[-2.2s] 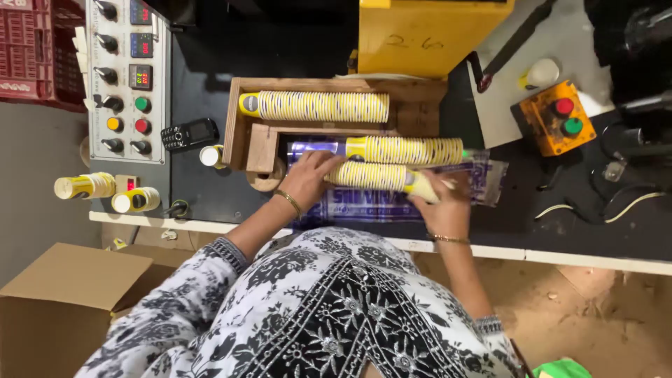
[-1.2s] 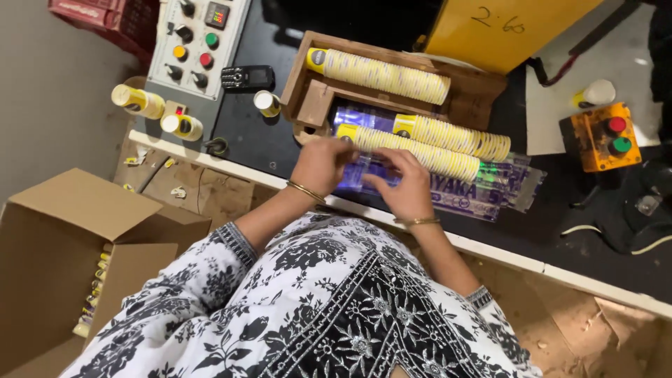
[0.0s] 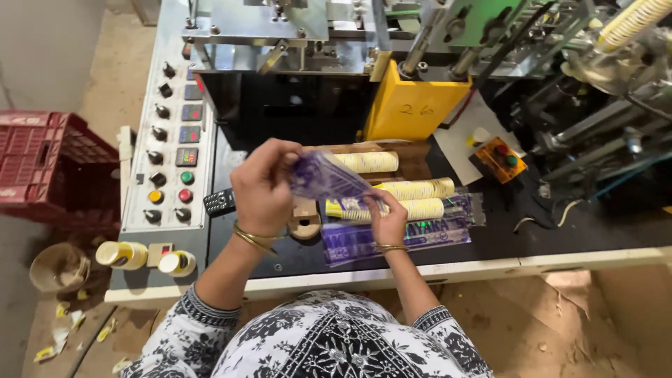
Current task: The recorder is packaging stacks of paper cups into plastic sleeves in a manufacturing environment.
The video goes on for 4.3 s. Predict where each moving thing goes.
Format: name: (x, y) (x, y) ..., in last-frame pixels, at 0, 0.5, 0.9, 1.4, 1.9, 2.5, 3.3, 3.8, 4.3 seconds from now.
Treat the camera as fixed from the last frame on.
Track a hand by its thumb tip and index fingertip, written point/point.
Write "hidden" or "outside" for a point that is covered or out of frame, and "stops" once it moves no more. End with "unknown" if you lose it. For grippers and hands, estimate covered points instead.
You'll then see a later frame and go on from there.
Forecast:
clear plastic sleeve with purple print: (331, 181) (368, 206) (395, 228) (414, 222) (517, 277) (538, 272) (503, 277) (476, 272) (474, 272)
clear plastic sleeve with purple print: hidden hidden hidden (408, 205) (437, 210) stops
left hand: (285, 171)/(298, 156) (290, 177)/(284, 163) (298, 187)/(304, 192) (326, 183)/(332, 193) (404, 225)/(397, 199) (373, 228)/(371, 231) (387, 207)/(387, 220) (376, 213)/(378, 219) (385, 216)/(386, 229)
right hand: (364, 200)/(369, 193) (459, 227)/(457, 220) (501, 239)/(494, 246) (514, 234)/(504, 243) (581, 258)/(569, 251) outside (637, 315)/(624, 317) (574, 291)/(558, 299) (565, 281)/(553, 288)

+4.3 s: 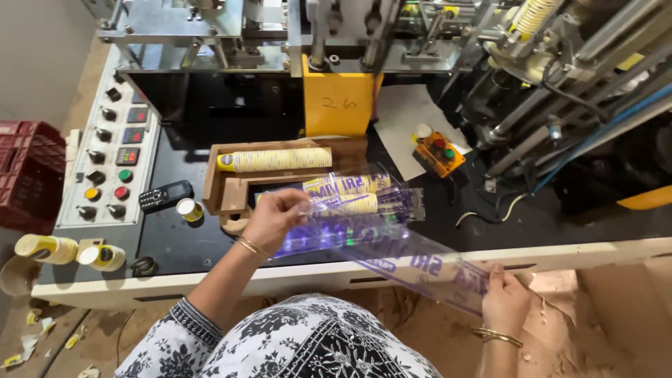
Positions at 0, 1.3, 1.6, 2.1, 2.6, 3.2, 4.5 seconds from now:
clear plastic sleeve with purple print: (404, 255) (365, 236) (356, 233) (359, 193) (374, 214) (395, 228) (348, 185)
left hand: (307, 198)/(309, 211) (283, 184)/(289, 188) (282, 190)/(282, 186) (365, 216)/(361, 208) (370, 224)/(387, 203) (404, 228)/(404, 218) (346, 178)/(344, 175)
right hand: (497, 264)/(490, 273) (448, 267)/(448, 257) (455, 250)/(447, 253) (389, 217)/(397, 223) (384, 225)/(397, 226) (417, 225)/(417, 217) (366, 185)/(365, 183)

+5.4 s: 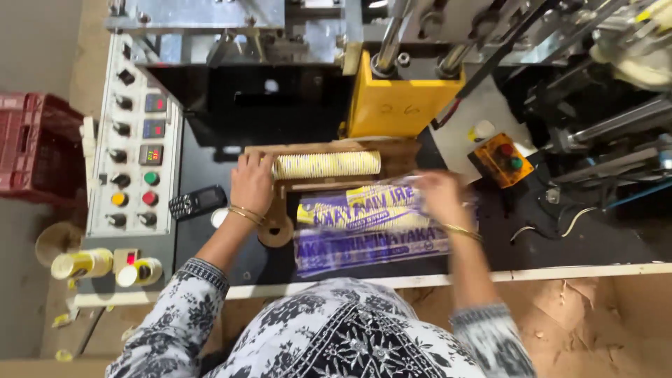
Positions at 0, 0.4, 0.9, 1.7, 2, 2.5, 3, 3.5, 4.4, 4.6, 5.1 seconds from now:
long stack of yellow paper cups: (320, 165) (312, 164) (416, 244) outside outside outside outside outside outside outside outside
clear plastic sleeve with purple print: (415, 215) (362, 205) (508, 238) outside outside outside outside outside outside outside outside
left hand: (270, 176)/(272, 158) (257, 169)/(259, 157) (403, 148)/(405, 114) outside outside outside outside outside outside outside outside
right hand: (418, 183)/(414, 179) (364, 175)/(362, 182) (508, 376)/outside outside outside outside outside outside outside outside outside

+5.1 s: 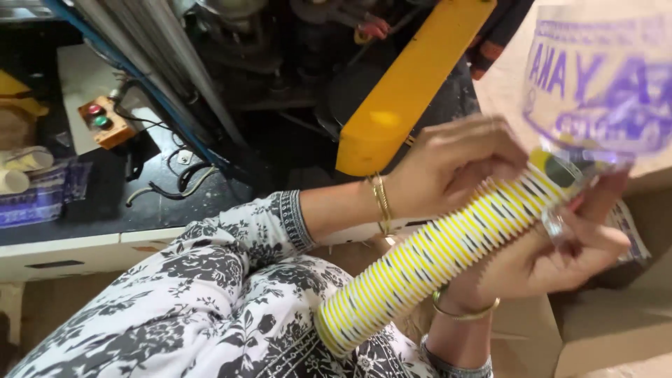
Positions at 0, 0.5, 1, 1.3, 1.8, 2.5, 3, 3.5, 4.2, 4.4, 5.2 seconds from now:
long stack of yellow paper cups: (452, 247) (455, 258) (164, 323) outside (33, 368) outside outside outside outside outside hidden
clear plastic sleeve with purple print: (598, 94) (579, 177) (169, 314) outside (35, 371) outside outside outside outside outside hidden
left hand: (512, 163)/(519, 155) (358, 334)/(346, 318) outside outside outside/(3, 371) outside outside outside outside outside unknown
right hand: (575, 210)/(559, 223) (435, 314)/(452, 328) outside (120, 344)/(131, 341) (47, 351)/(43, 347) outside outside outside outside outside (2, 220)/(13, 197)

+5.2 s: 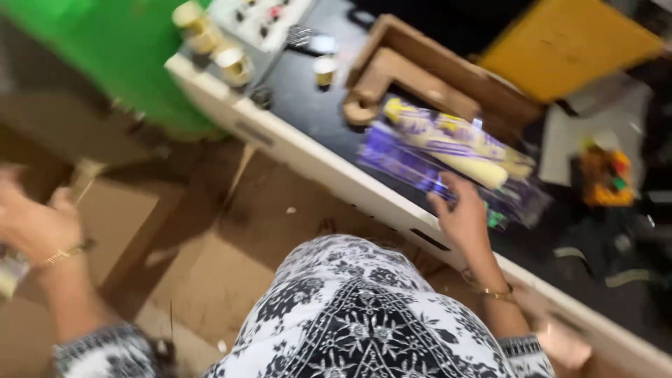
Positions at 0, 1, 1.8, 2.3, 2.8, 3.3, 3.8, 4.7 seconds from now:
stack of yellow paper cups: (485, 147) (485, 147) (469, 100) (414, 72) (414, 72) (414, 72) (412, 78) (419, 74)
stack of yellow paper cups: (443, 145) (443, 145) (443, 145) (447, 145) (445, 140) (418, 111) (457, 114) (457, 114)
short stack of yellow paper cups: hidden hidden hidden hidden hidden (475, 129) (465, 128) (491, 179)
clear plastic sleeve with purple print: (446, 131) (419, 192) (408, 177) stops
right hand: (429, 196)/(440, 175) (507, 211)/(510, 206) (497, 133)/(495, 142) (459, 155)/(495, 135) (427, 176)/(448, 152) (470, 142)/(491, 122) (479, 146)/(497, 128) (481, 186)/(503, 167)

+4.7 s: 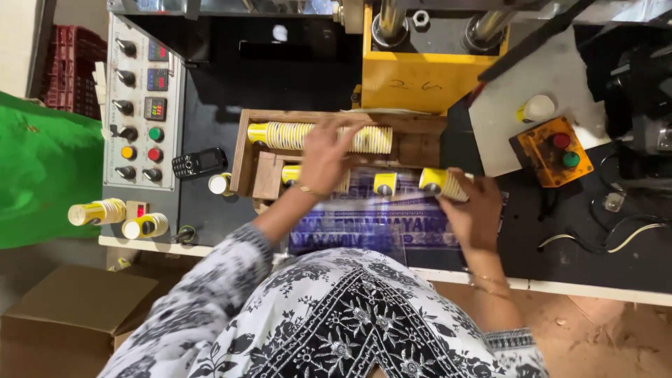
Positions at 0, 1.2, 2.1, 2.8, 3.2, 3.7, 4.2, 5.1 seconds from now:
clear plastic sleeve with purple print: (344, 237) (366, 243) (360, 207) (358, 208) (368, 212) (365, 230) (391, 251) (439, 253)
left hand: (362, 160)/(359, 134) (377, 240)/(373, 226) (267, 148)/(277, 162) (254, 142)/(262, 142) (265, 149)/(268, 144) (432, 268)/(433, 250) (420, 257)/(432, 236) (420, 280)/(414, 269)
right hand: (440, 195)/(451, 169) (391, 249)/(396, 227) (461, 253)/(466, 238) (503, 234)/(492, 227) (510, 251)/(501, 248) (434, 222)/(437, 225) (435, 235)/(445, 232) (524, 208)/(518, 202)

